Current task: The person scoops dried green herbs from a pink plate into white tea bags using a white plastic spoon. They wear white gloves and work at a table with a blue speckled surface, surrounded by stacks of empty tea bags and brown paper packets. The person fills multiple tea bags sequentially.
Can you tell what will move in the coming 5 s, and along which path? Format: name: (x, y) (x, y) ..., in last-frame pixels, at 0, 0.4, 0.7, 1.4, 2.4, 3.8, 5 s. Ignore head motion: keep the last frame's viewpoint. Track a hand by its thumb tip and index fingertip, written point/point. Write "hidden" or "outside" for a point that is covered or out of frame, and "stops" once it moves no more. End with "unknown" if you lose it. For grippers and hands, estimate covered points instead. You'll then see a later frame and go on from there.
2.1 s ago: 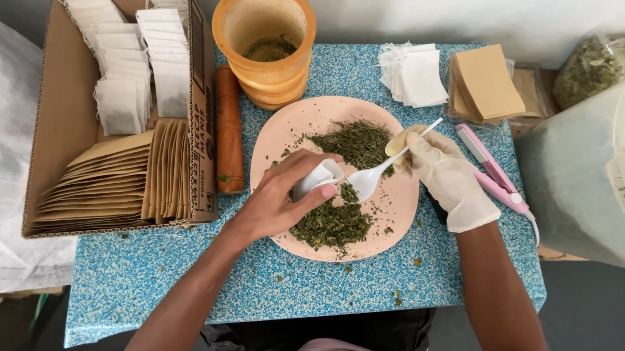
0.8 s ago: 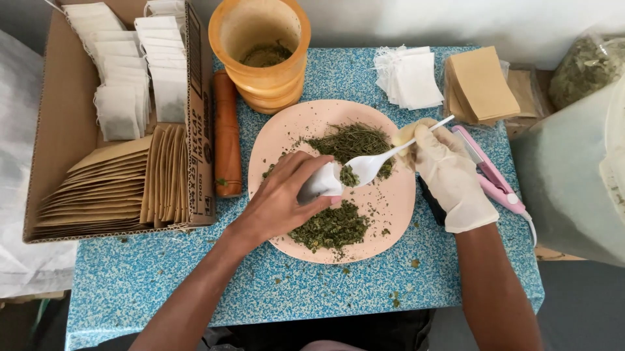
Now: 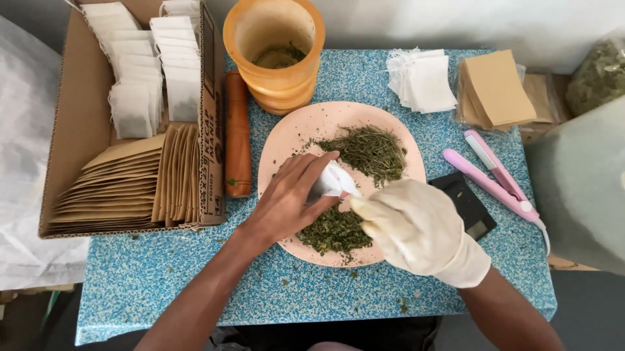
white plastic spoon: (350, 191) (379, 161) (367, 178) (394, 168) (393, 173) (370, 214) (360, 206)
white tea bag: (332, 181) (319, 169) (323, 168) (323, 169) (321, 170) (340, 172) (323, 169)
left hand: (335, 199)/(336, 156) (329, 185)/(329, 141) (335, 188)/(326, 139) (336, 193)/(328, 145) (338, 190)/(322, 151) (328, 167)/(333, 170) (335, 181)/(333, 156)
right hand: (372, 224)/(355, 206) (403, 149)/(383, 157) (383, 156)/(364, 170) (425, 139)/(405, 150) (419, 154)/(402, 168) (349, 164)/(351, 145) (361, 216)/(357, 196)

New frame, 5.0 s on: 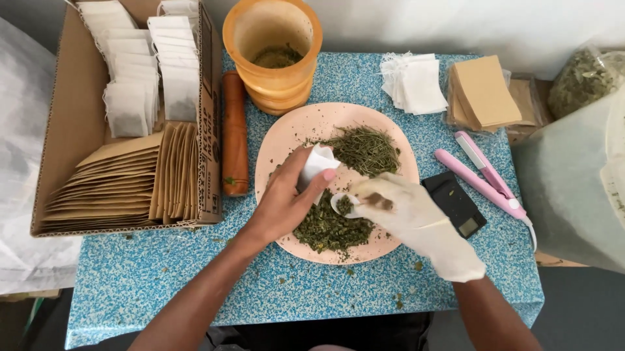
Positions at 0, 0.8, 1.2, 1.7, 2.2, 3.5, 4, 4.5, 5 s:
white plastic spoon: (355, 203) (378, 200) (370, 197) (348, 203) (350, 207) (351, 209) (347, 207) (348, 206) (359, 206)
white tea bag: (318, 167) (322, 185) (328, 198) (331, 202) (333, 207) (335, 212) (332, 210) (332, 209) (326, 207)
left hand: (330, 178)/(328, 155) (328, 200)/(331, 164) (327, 213)/(341, 178) (325, 220)/(345, 184) (329, 227)/(348, 188) (333, 236)/(350, 190) (333, 232)/(348, 189) (331, 231)/(346, 189) (324, 232)/(341, 188)
right hand: (356, 214)/(351, 194) (382, 208)/(382, 200) (372, 205)/(371, 192) (349, 209)/(360, 212) (352, 210)/(355, 210) (354, 211)/(360, 214) (350, 210)/(357, 214) (351, 209)/(358, 211) (364, 210)/(369, 212)

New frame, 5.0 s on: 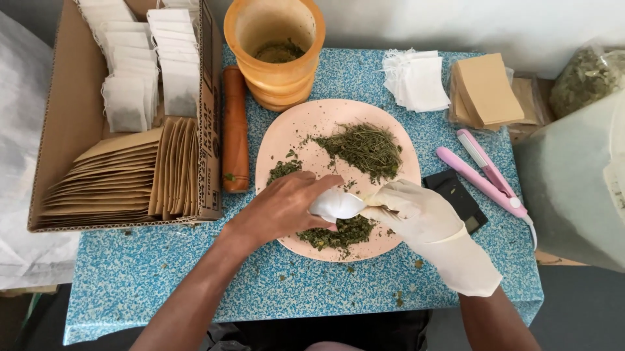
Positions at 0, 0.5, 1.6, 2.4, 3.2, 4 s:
white plastic spoon: (361, 204) (381, 204) (368, 195) (368, 201) stops
white tea bag: (327, 205) (322, 202) (331, 201) (347, 175) (348, 163) (350, 164)
left hand: (325, 229)/(342, 186) (328, 230)/(344, 180) (336, 188)/(342, 176) (328, 175)/(331, 178) (326, 172)/(329, 173) (334, 178)/(335, 170)
right hand: (365, 208)/(370, 210) (384, 208)/(388, 203) (374, 199)/(367, 189) (355, 160)/(354, 151) (346, 189)/(343, 176) (344, 180)/(342, 172)

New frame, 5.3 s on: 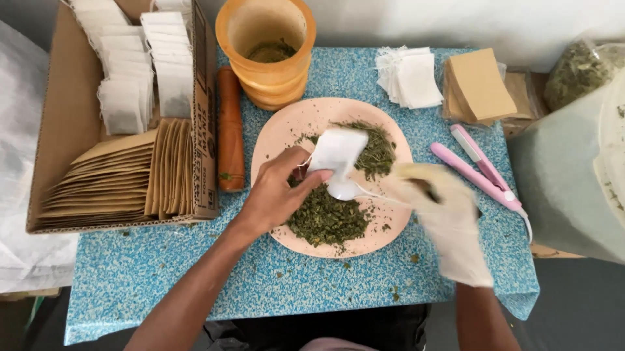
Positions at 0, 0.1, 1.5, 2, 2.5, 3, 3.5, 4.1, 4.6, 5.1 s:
white tea bag: (336, 156) (325, 150) (322, 150) (338, 167) (342, 165) (325, 188) (326, 183) (326, 185) (326, 187) (324, 196)
left hand: (325, 177)/(312, 178) (321, 174)/(311, 173) (317, 172)/(310, 169) (330, 177)/(324, 178) (326, 176)/(325, 178) (325, 176)/(326, 176) (313, 163)/(325, 166) (307, 160)/(325, 161) (314, 167)/(326, 160) (324, 177)/(331, 180)
right hand: (388, 185)/(393, 173) (436, 198)/(450, 179) (436, 218)/(464, 198) (393, 199)/(419, 176) (339, 178)/(339, 165) (330, 195)/(336, 200) (332, 196)/(339, 200) (335, 196)/(343, 199) (332, 198)/(342, 203) (333, 201)/(337, 203)

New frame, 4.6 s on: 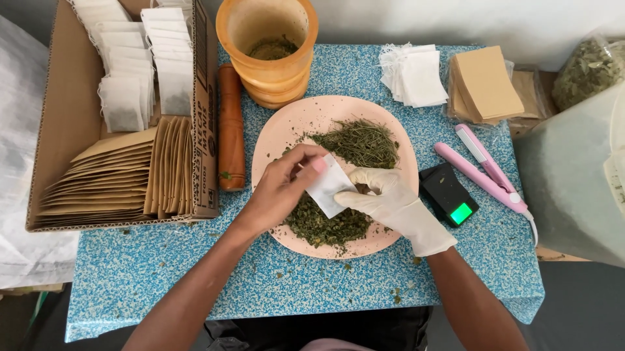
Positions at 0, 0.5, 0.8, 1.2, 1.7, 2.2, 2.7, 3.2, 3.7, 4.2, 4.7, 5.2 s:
white tea bag: (330, 185) (328, 195) (333, 178) (339, 173) (337, 173) (325, 166) (335, 181) (453, 176) (446, 180) (446, 180) (447, 179) (415, 159)
left hand: (318, 165)/(331, 158) (328, 176)/(335, 179) (306, 155)/(316, 137) (323, 169)/(328, 166) (313, 155)/(322, 169) (312, 159)/(321, 175) (331, 177)/(334, 178) (326, 174)/(330, 173) (321, 167)/(331, 173) (318, 167)/(329, 172) (324, 173)/(329, 170) (330, 175)/(335, 155)
right hand: (336, 197)/(346, 203) (337, 200)/(342, 202) (349, 183)/(341, 184) (348, 172)/(329, 161) (364, 156)/(347, 157) (363, 162)/(358, 151) (339, 187)/(340, 159) (476, 162)/(475, 153) (481, 166)/(497, 164) (463, 171)/(484, 171) (465, 170)/(481, 173) (437, 163)/(443, 153)

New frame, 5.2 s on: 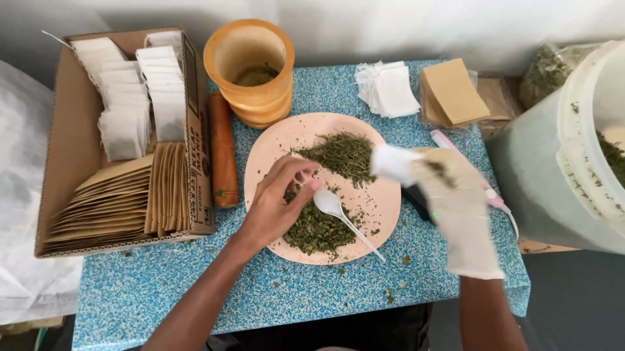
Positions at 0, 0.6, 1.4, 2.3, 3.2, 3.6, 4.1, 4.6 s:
white tea bag: (394, 164) (302, 152) (176, 120) (193, 124) (191, 127) (190, 123) (180, 115) (172, 94)
left hand: (317, 185)/(320, 166) (293, 162)/(289, 162) (151, 155)/(142, 101) (144, 140)/(145, 80) (167, 89)/(176, 81) (163, 102)/(161, 95) (156, 116)/(162, 102) (231, 127)/(231, 117)
right hand: (413, 165)/(417, 156) (308, 140)/(316, 125) (160, 100)/(189, 93) (185, 95)/(204, 97) (208, 87)/(212, 97) (209, 82)/(208, 91) (199, 75)/(186, 73) (249, 142)/(255, 140)

